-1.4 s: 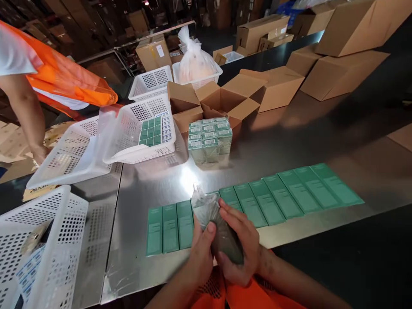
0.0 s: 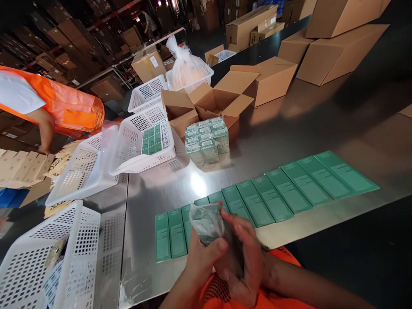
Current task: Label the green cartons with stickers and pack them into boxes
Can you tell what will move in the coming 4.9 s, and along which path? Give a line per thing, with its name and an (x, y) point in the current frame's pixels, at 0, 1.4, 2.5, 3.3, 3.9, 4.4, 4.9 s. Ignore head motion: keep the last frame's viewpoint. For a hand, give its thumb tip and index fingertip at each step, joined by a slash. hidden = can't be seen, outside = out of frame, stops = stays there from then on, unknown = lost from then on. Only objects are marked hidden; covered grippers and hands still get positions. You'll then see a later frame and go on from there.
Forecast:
green carton: (216, 239) (217, 274) (225, 274) (141, 200) (161, 197) stops
green carton: (194, 154) (194, 154) (194, 154) hidden hidden (188, 161) (201, 269)
clear plastic wrappers: (207, 221) (213, 286) (219, 298) (134, 268) (157, 284) (178, 299) hidden
left hand: (216, 235)/(218, 208) (208, 279)/(214, 264) (211, 290)/(227, 275) outside unknown
right hand: (227, 269)/(233, 225) (235, 276)/(238, 276) (212, 271)/(211, 240) (127, 181)/(138, 179) (154, 185)/(152, 173) (192, 167)/(181, 158) (198, 251)/(199, 219)

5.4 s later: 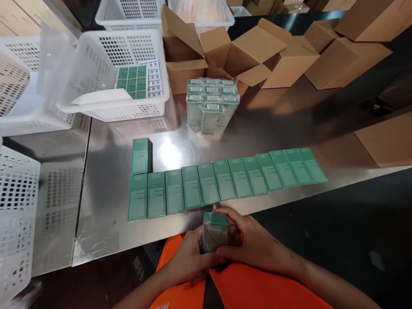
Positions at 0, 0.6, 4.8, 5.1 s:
green carton: (214, 232) (215, 235) (155, 155) (155, 155)
left hand: (228, 259)/(225, 239) (223, 268)/(224, 237) (181, 294)/(200, 289) (176, 236)/(191, 238)
right hand: (221, 254)/(211, 212) (218, 256)/(219, 230) (173, 132)/(172, 119) (198, 117)/(189, 115)

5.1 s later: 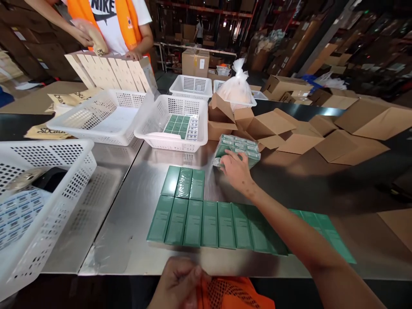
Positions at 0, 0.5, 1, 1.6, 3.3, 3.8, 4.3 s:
green carton: (222, 156) (217, 230) (232, 231) (242, 231) (218, 182) stops
green carton: hidden hidden (236, 159) (236, 159) (234, 162) (230, 223) (235, 226)
clear plastic wrappers: hidden (200, 245) (220, 250) hidden hidden (218, 240) (218, 240)
left hand: (198, 266)/(206, 279) (205, 220)/(208, 206) (207, 226)/(216, 210) unknown
right hand: (227, 162)/(219, 159) (230, 246)/(230, 227) (247, 242)/(244, 229) (259, 244)/(255, 232) (241, 169)/(233, 162) (237, 237)/(245, 222) (247, 238)/(250, 225)

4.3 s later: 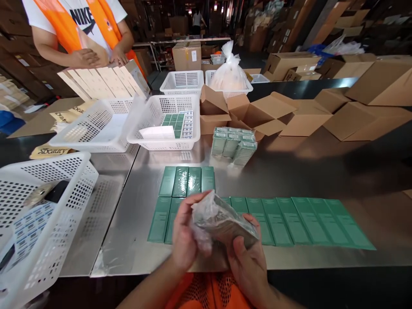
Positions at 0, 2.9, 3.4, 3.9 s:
green carton: (225, 223) (223, 179) stops
green carton: (244, 154) (244, 154) (223, 205) (222, 210)
clear plastic wrappers: (202, 240) hidden (204, 238) (219, 246)
left hand: (186, 225)/(202, 201) outside (207, 216)/(207, 203) (214, 215)/(214, 212)
right hand: (238, 234)/(245, 220) (244, 154)/(244, 144) (241, 205)/(245, 193) (240, 214)/(237, 204)

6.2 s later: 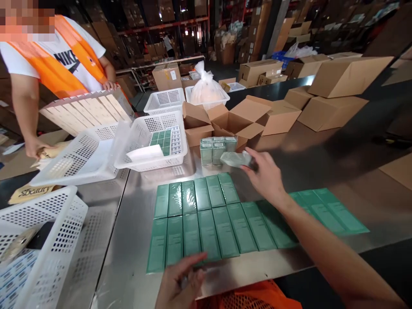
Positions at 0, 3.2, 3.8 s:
green carton: (237, 159) (243, 232) (220, 236)
left hand: (199, 259)/(201, 247) (225, 240)/(218, 240) (190, 213)/(188, 215)
right hand: (241, 167)/(242, 154) (240, 236)/(247, 234) (225, 262)/(219, 271)

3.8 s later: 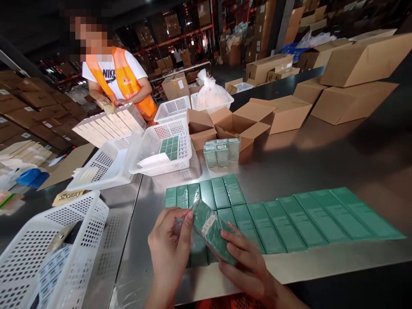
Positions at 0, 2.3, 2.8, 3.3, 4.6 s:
green carton: (214, 232) (246, 186) stops
green carton: (234, 150) (234, 150) (241, 155) (251, 162) (231, 217)
right hand: (224, 259)/(215, 266) (242, 175)/(241, 172) (234, 150)/(226, 144) (266, 169)/(269, 154) (252, 234)/(252, 212)

